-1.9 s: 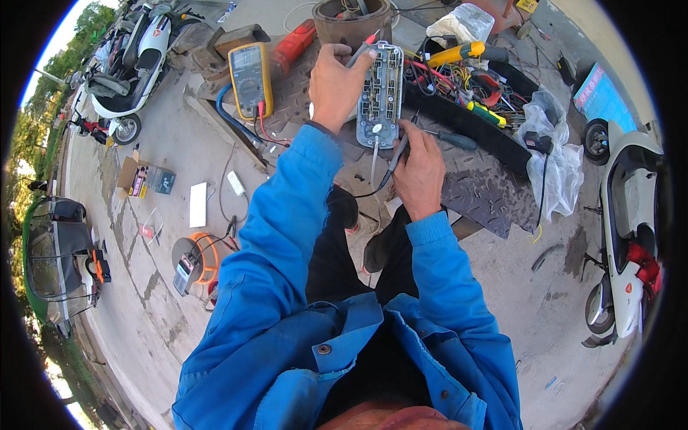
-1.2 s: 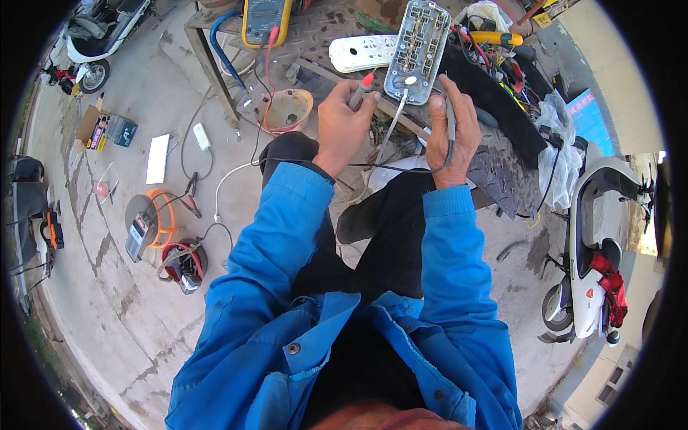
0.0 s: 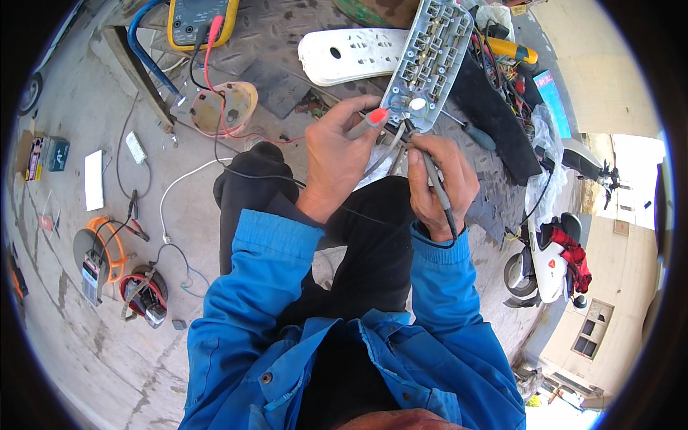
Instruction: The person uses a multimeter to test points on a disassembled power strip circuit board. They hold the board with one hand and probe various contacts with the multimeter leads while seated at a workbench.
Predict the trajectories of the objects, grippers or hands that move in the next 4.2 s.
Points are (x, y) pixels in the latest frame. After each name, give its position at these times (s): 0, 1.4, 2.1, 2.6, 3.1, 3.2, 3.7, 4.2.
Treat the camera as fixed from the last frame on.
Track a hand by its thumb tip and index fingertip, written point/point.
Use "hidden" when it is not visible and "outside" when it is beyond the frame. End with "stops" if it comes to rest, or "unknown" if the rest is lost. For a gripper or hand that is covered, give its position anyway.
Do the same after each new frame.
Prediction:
opened gray power strip base: (429, 62) (433, 60) (433, 58) (432, 59) (432, 67) (431, 70) (405, 109) (405, 109)
red-tipped multimeter probe: (367, 124) (366, 117) (367, 118) (369, 118) (362, 117) (362, 115) (300, 126) (313, 117)
black-tipped multimeter probe: (432, 175) (428, 162) (438, 158) (455, 152) (461, 167) (462, 166) (471, 169) (481, 161)
left hand: (386, 122)/(374, 96) (382, 117)/(374, 104) (385, 118)/(375, 103) (388, 119)/(377, 104) (385, 117)/(374, 103) (383, 117)/(372, 103) (320, 140)/(325, 130) (323, 115)/(318, 110)
right hand: (413, 152)/(416, 141) (409, 141)/(413, 119) (414, 143)/(413, 120) (437, 141)/(433, 123) (449, 147)/(441, 143) (446, 147)/(439, 144) (458, 143)/(459, 129) (471, 133)/(466, 118)

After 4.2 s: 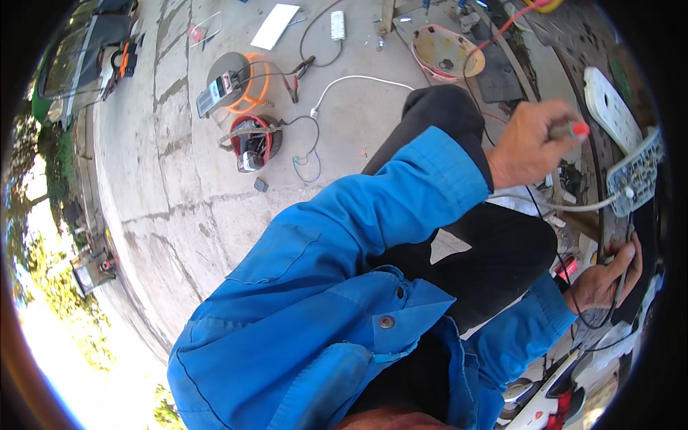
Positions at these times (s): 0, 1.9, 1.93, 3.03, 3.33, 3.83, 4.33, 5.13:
opened gray power strip base: (636, 174) (652, 176) stops
red-tipped multimeter probe: (569, 130) (588, 175) (589, 176) (591, 167) (590, 161) (588, 155) stops
black-tipped multimeter probe: (622, 274) (613, 261) (613, 261) (614, 265) (614, 263) (611, 251) (610, 246) (609, 258)
left hand: (578, 138)/(573, 129) (593, 184)/(602, 153) (594, 185)/(602, 154) (602, 187)/(605, 157) (602, 181)/(603, 156) (601, 175)/(601, 155) stops
right hand: (633, 247)/(635, 234) (618, 232)/(622, 230) (618, 232)/(622, 230) (621, 237)/(623, 234) (623, 234)/(622, 233) (618, 226)/(624, 226) (616, 221)/(622, 220) (618, 228)/(622, 226)

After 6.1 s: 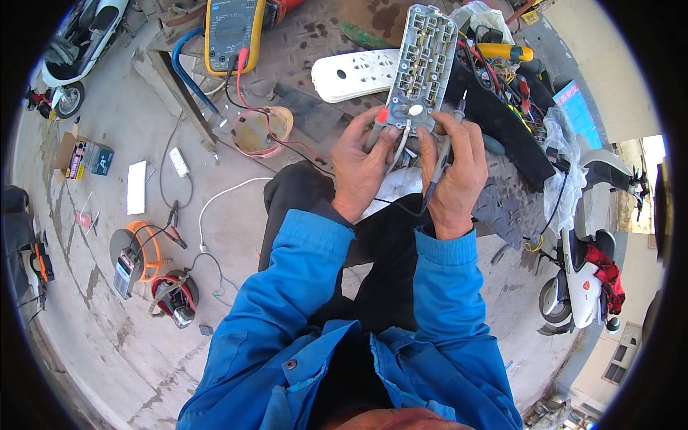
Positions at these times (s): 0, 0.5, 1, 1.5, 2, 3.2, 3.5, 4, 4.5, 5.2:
red-tipped multimeter probe: (376, 127) (387, 130) (389, 130) (392, 130) (397, 118) (394, 118) (385, 120) (383, 119) (376, 117) (384, 119)
black-tipped multimeter probe: (443, 153) (432, 147) (441, 147) (436, 143) (435, 142) (476, 153) (462, 111) (458, 111) (455, 114) (441, 146)
small white oval switch button: (415, 110) (418, 111) (419, 111) (419, 110) (419, 109) (459, 118) (478, 122) (477, 124) (479, 125) (420, 109)
left hand: (395, 129)/(385, 110) (400, 131)/(391, 111) (402, 132)/(391, 111) (402, 133)/(391, 113) (407, 123)/(393, 114) (407, 121)/(392, 110) (401, 122)/(385, 110) (398, 122)/(385, 110) stops
right hand: (419, 135)/(433, 115) (414, 123)/(426, 107) (426, 120)/(430, 114) (421, 118)/(426, 107) (419, 116)/(425, 105) (462, 122)/(456, 113) (491, 128)/(472, 118) (485, 129)/(472, 116) (489, 130)/(473, 114) (423, 117)/(428, 109)

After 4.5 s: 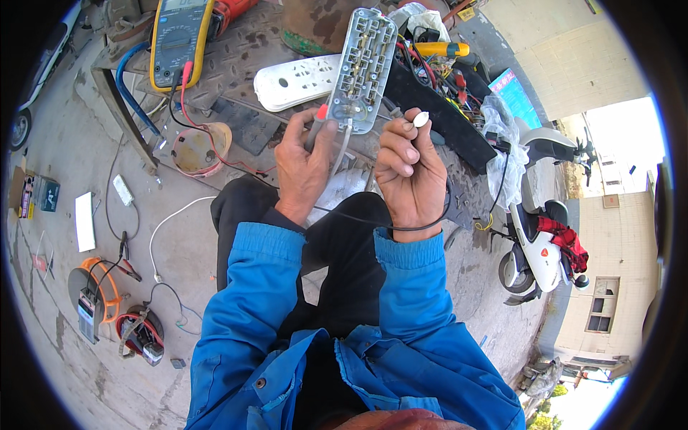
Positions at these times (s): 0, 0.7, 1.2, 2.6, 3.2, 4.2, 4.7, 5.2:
red-tipped multimeter probe: (317, 123) (325, 124) (327, 124) (329, 116) stops
black-tipped multimeter probe: (396, 112) (383, 143) (369, 143) (378, 143) (376, 140) stops
small white oval switch button: (420, 119) (362, 110) (355, 108) stops
right hand: (430, 123)/(413, 110) (364, 118)/(369, 109) (359, 115)/(362, 106) stops

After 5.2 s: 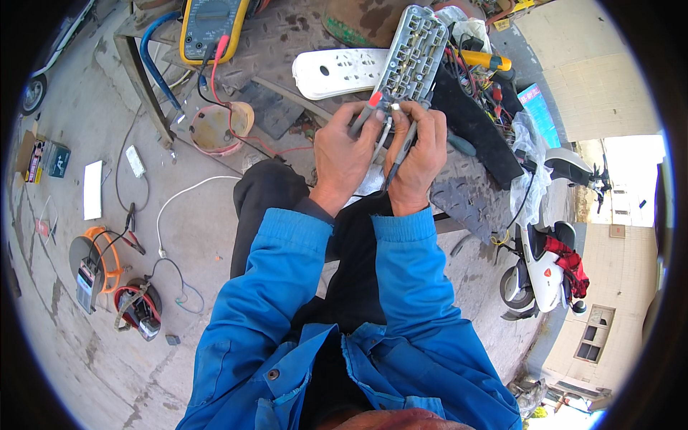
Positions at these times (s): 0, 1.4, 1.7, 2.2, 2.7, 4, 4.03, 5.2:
red-tipped multimeter probe: (367, 111) hidden (366, 111) (366, 111) (367, 110) (363, 110) (363, 110) (304, 117)
black-tipped multimeter probe: (406, 143) (408, 143) (407, 139) (405, 143) (403, 137) (423, 137) (425, 136) (368, 76)
small white oval switch button: (394, 106) (398, 107) (397, 105) (397, 108) (397, 107) (416, 104) (417, 105) (315, 28)
right hand: (397, 114)/(404, 105) (396, 115)/(406, 106) (393, 112)/(403, 107) (395, 113)/(404, 105) (392, 111)/(402, 104) (405, 110)/(417, 103) (406, 110)/(418, 103) (343, 61)/(340, 34)

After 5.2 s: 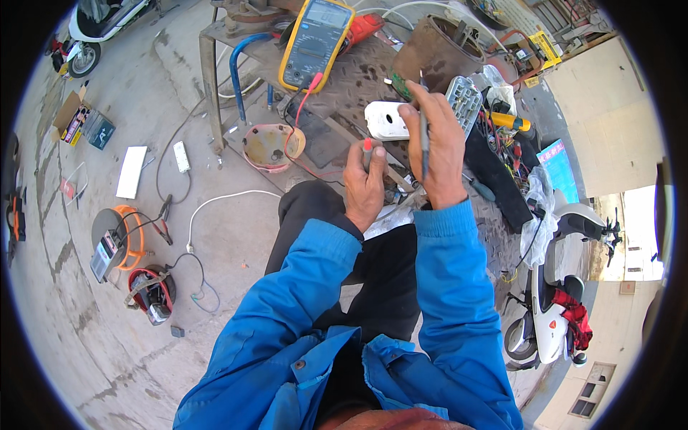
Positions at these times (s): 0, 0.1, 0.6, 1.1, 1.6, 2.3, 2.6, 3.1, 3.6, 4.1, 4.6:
opened gray power strip base: (462, 104) (462, 104) (462, 104) (462, 104) (458, 126) (458, 125) (454, 124) (452, 128) stops
red-tipped multimeter probe: (367, 152) (368, 152) (384, 174) (387, 188) (394, 189) (391, 192) (390, 193) (401, 187) (408, 177) (401, 173) (390, 161)
black-tipped multimeter probe: (424, 129) (453, 165) (470, 199) (451, 202) (455, 204) (450, 203) (450, 204) (452, 204) (459, 201) (455, 199) (463, 199)
left hand: (380, 148)/(381, 148) (381, 149)/(381, 149) (396, 174)/(389, 168) (402, 186)/(391, 179) (410, 187)/(398, 179) (408, 188)/(398, 179) (407, 188)/(397, 178) (416, 186)/(405, 171) (417, 183)/(405, 170) (410, 180)/(401, 168) (394, 174)/(388, 166)
right hand: (407, 115)/(408, 94) (432, 139)/(439, 114) (460, 184)/(466, 170) (440, 186)/(446, 173) (444, 188)/(449, 176) (438, 189)/(446, 175) (438, 188)/(446, 174) (436, 189)/(447, 177) (442, 187)/(447, 175) (440, 186)/(444, 177) (446, 183)/(449, 177)

